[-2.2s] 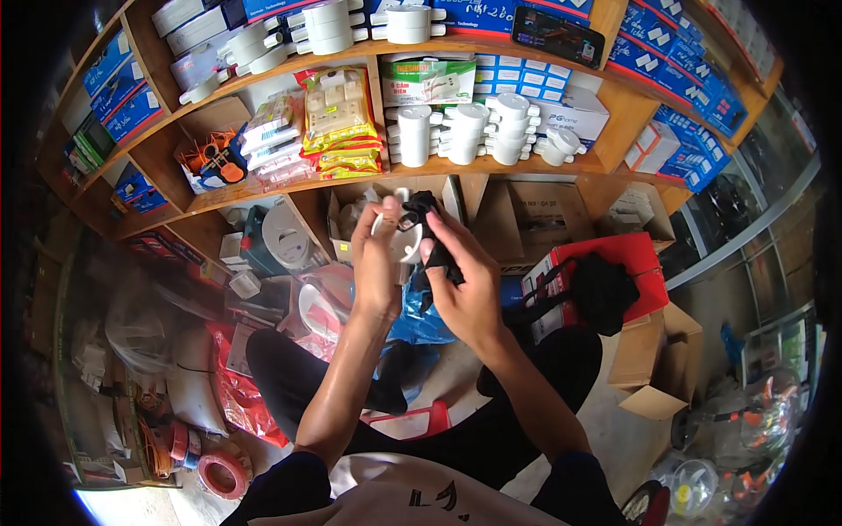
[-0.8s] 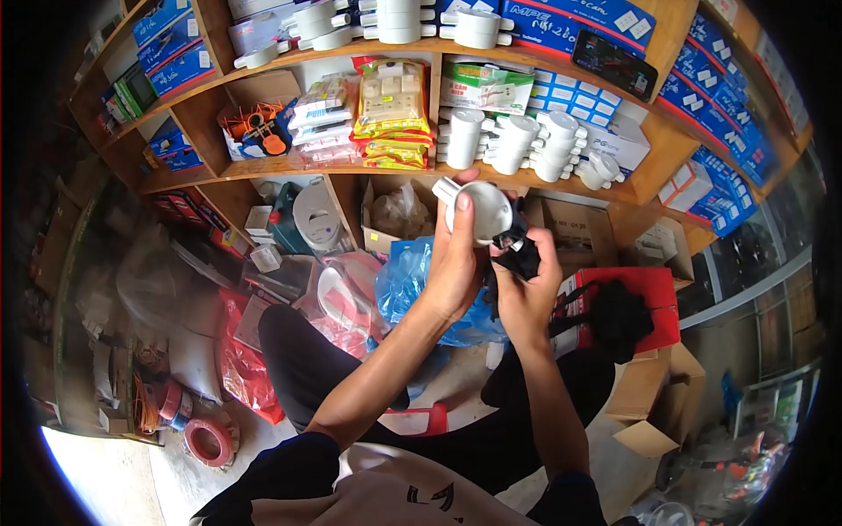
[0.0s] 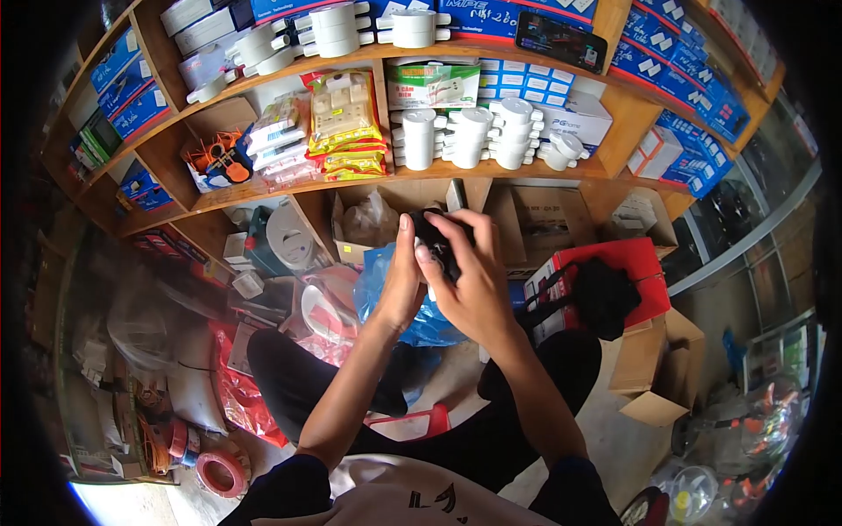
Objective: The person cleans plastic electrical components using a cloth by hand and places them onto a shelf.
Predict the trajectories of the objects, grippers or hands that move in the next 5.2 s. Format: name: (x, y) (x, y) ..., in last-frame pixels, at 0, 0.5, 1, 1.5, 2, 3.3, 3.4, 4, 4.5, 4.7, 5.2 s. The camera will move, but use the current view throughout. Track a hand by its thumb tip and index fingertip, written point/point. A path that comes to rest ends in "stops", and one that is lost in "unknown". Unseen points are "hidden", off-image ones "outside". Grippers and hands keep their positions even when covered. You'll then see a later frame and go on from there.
black cloth: (437, 237) (440, 248) (415, 241) (399, 237) (439, 253) (458, 261) (468, 265) (427, 277) (467, 283) (451, 264) (443, 230)
white round plastic junction box: (421, 250) (419, 255) (405, 268) (394, 257) (417, 245) (426, 254) (434, 259) (413, 287) (443, 261) (392, 234) (415, 232)
left hand: (396, 213)/(440, 222) (442, 244)/(438, 231) (401, 232)/(416, 220) (402, 225)/(405, 222) (420, 236)/(437, 229) (442, 237)/(439, 236) (461, 251)/(445, 241) (420, 242)/(434, 250) (469, 286)/(444, 227) (405, 240)/(391, 209) (387, 219)/(415, 224)
right hand: (425, 256)/(441, 219) (445, 282)/(441, 223) (431, 269)/(442, 242) (419, 276)/(436, 235) (434, 256)/(451, 261) (454, 256)/(458, 274) (454, 258)/(451, 276) (425, 271)/(444, 266) (442, 271)/(437, 272) (457, 245)/(444, 251) (425, 253)/(439, 233)

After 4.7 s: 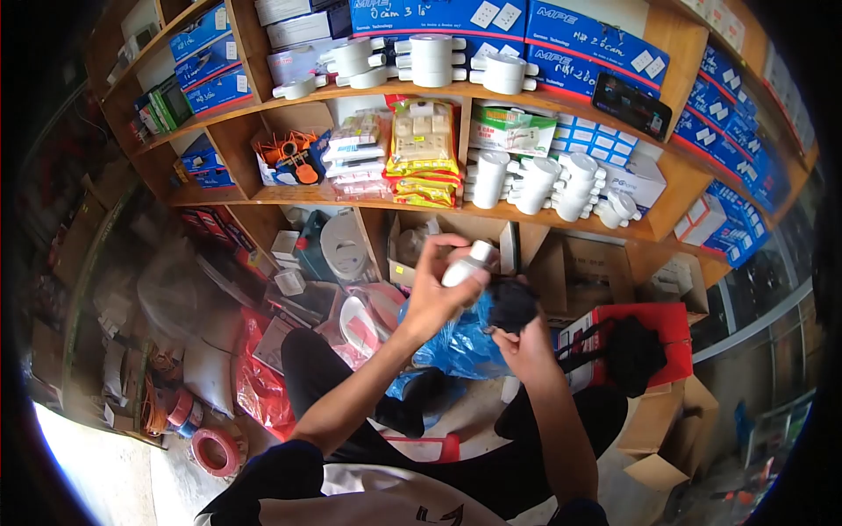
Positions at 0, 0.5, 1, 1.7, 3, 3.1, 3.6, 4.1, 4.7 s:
black cloth: (510, 304) (511, 272) (468, 285) (437, 334) (558, 282) (549, 283) (531, 304) (600, 298) (568, 295)
white round plastic junction box: (466, 267) (482, 268) (404, 181) (293, 70) (303, 77) stops
left hand: (479, 276)/(469, 244) (461, 253)/(482, 261) (435, 241)/(476, 251) (320, 68)/(291, 71) (475, 319)/(476, 311) (481, 324)/(481, 315) (455, 327)/(463, 316) (458, 325)/(465, 306) (465, 276)/(478, 291)
right hand: (519, 287)/(506, 291) (493, 290)/(506, 273) (468, 297)/(486, 287) (436, 348)/(451, 332) (572, 288)/(568, 263) (575, 284)/(565, 259) (579, 275)/(571, 288) (658, 286)/(637, 250) (618, 276)/(591, 258)

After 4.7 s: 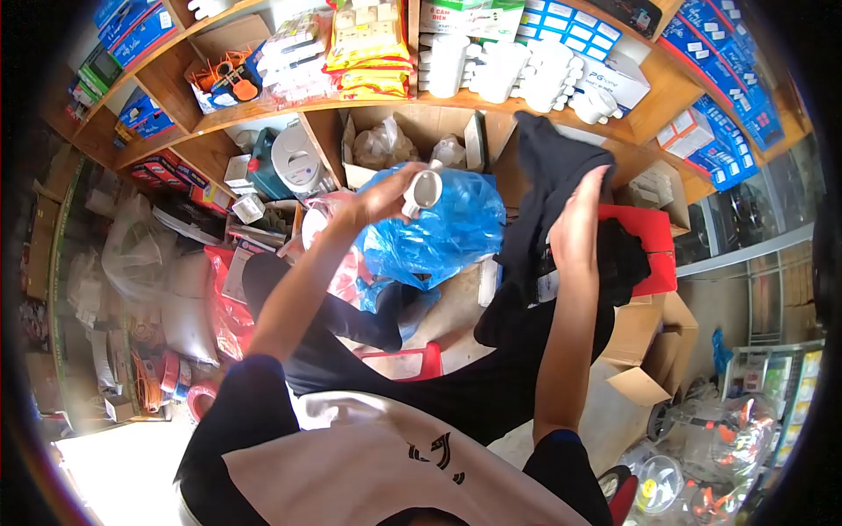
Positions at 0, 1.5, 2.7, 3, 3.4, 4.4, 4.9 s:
black cloth: (546, 184) (481, 220) (435, 211) (466, 218) (443, 227) (469, 207) (423, 251)
white round plastic junction box: (424, 191) (446, 212) (405, 242) (434, 223) (420, 227) (440, 187) (407, 166)
left hand: (423, 168)/(441, 185) (463, 181)/(444, 188) (430, 188)/(444, 216) (450, 186)/(419, 197) (437, 178)/(434, 221) (401, 187)/(422, 176) (393, 166)/(399, 144)
right hand: (606, 165)/(570, 144) (474, 183)/(479, 183) (447, 221)/(465, 202) (465, 195)/(467, 208) (453, 196)/(466, 207) (484, 184)/(472, 185) (454, 180)/(425, 193)

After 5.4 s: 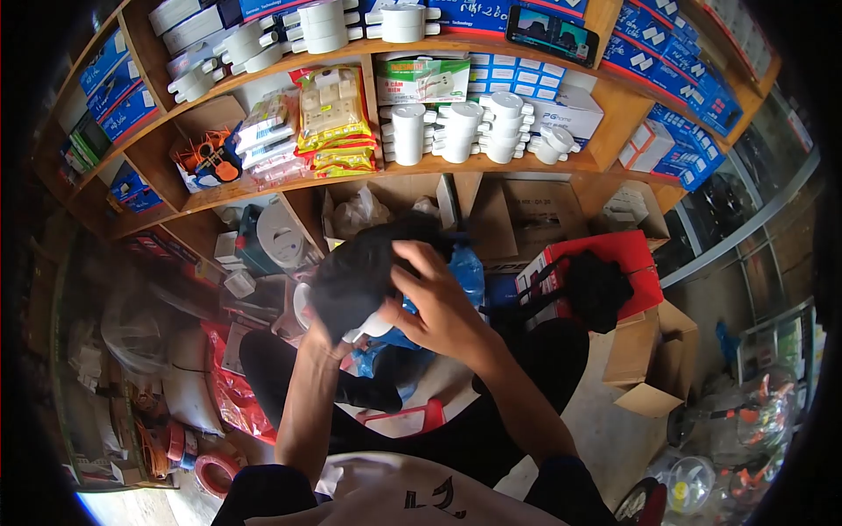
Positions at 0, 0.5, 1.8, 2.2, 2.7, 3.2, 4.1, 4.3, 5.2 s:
black cloth: (362, 274) (358, 284) (417, 300) (399, 257) (413, 256) (424, 260) (384, 254) (378, 252) (372, 246)
white round plastic junction box: (367, 320) (352, 326) (388, 298) (376, 245) (375, 234) (379, 234) (365, 227) (359, 232) (315, 230)
left hand: (374, 285)/(372, 260) (362, 271)/(371, 255) (399, 248)/(396, 236) (358, 222)/(373, 226) (388, 226)/(370, 214) (400, 226)/(377, 223) (358, 199)/(367, 205) (357, 203)/(362, 210) (296, 215)/(322, 200)
right hand: (382, 303)/(383, 273) (394, 322)/(387, 304) (413, 264)/(421, 248) (395, 249)/(416, 218) (408, 243)/(417, 219) (422, 229)/(409, 234) (368, 246)/(386, 232) (369, 242)/(388, 232) (375, 249)/(385, 225)

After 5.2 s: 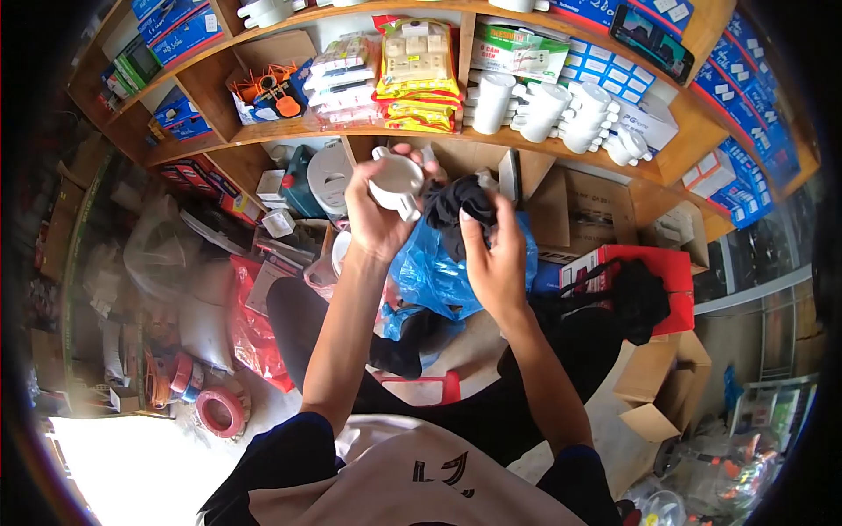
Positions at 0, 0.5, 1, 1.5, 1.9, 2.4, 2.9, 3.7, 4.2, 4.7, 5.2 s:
black cloth: (458, 210) (459, 215) (461, 208) (471, 231) (485, 239) (499, 247) (511, 254) (513, 224) (514, 200) (471, 236) (477, 225)
white round plastic junction box: (396, 181) (442, 201) (430, 194) (458, 206) (490, 200) (464, 174) (513, 217) (515, 212) (449, 201) (450, 222) (448, 204)
left hand: (377, 161)/(409, 151) (466, 184)/(469, 179) (439, 197)/(452, 156) (470, 183)/(479, 196) (516, 223)/(485, 179) (476, 179)/(453, 178) (536, 217)/(528, 197) (535, 214)/(531, 194) (427, 175)/(456, 170) (459, 180)/(473, 186) (436, 162)/(466, 166)
right hand: (462, 215)/(475, 192) (444, 239)/(453, 234) (449, 234)/(477, 199) (459, 244)/(477, 210) (525, 218)/(523, 201) (492, 222)/(492, 210) (504, 231)/(488, 249) (505, 214)/(497, 221) (547, 192)/(527, 189) (476, 233)/(479, 198) (462, 236)/(468, 194)

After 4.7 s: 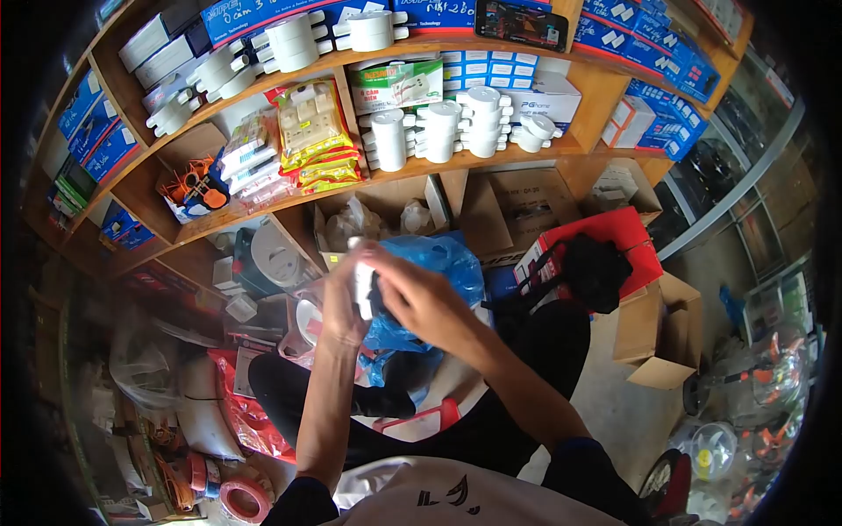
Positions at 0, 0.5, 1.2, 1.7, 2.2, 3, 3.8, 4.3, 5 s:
black cloth: (378, 292) (378, 282) (408, 258) (366, 286) (361, 274) (363, 293) (428, 268) (442, 259) (380, 271)
white round plastic junction box: (362, 283) (355, 267) (363, 253) (345, 289) (347, 261) (329, 269) (397, 255) (403, 283) (365, 257)
left hand: (356, 243)/(373, 241) (332, 233)/(360, 227) (328, 249)/(354, 231) (318, 256)/(341, 257) (335, 248)/(354, 237) (306, 254)/(334, 250) (386, 276)/(392, 241) (380, 275)/(391, 257) (352, 245)/(389, 232)
right hand: (382, 287)/(372, 256) (369, 296)/(360, 257) (389, 270)/(405, 224) (357, 303)/(356, 242) (360, 294)/(349, 253) (353, 313)/(358, 269) (397, 273)/(410, 245) (445, 243)/(445, 245) (375, 288)/(372, 246)

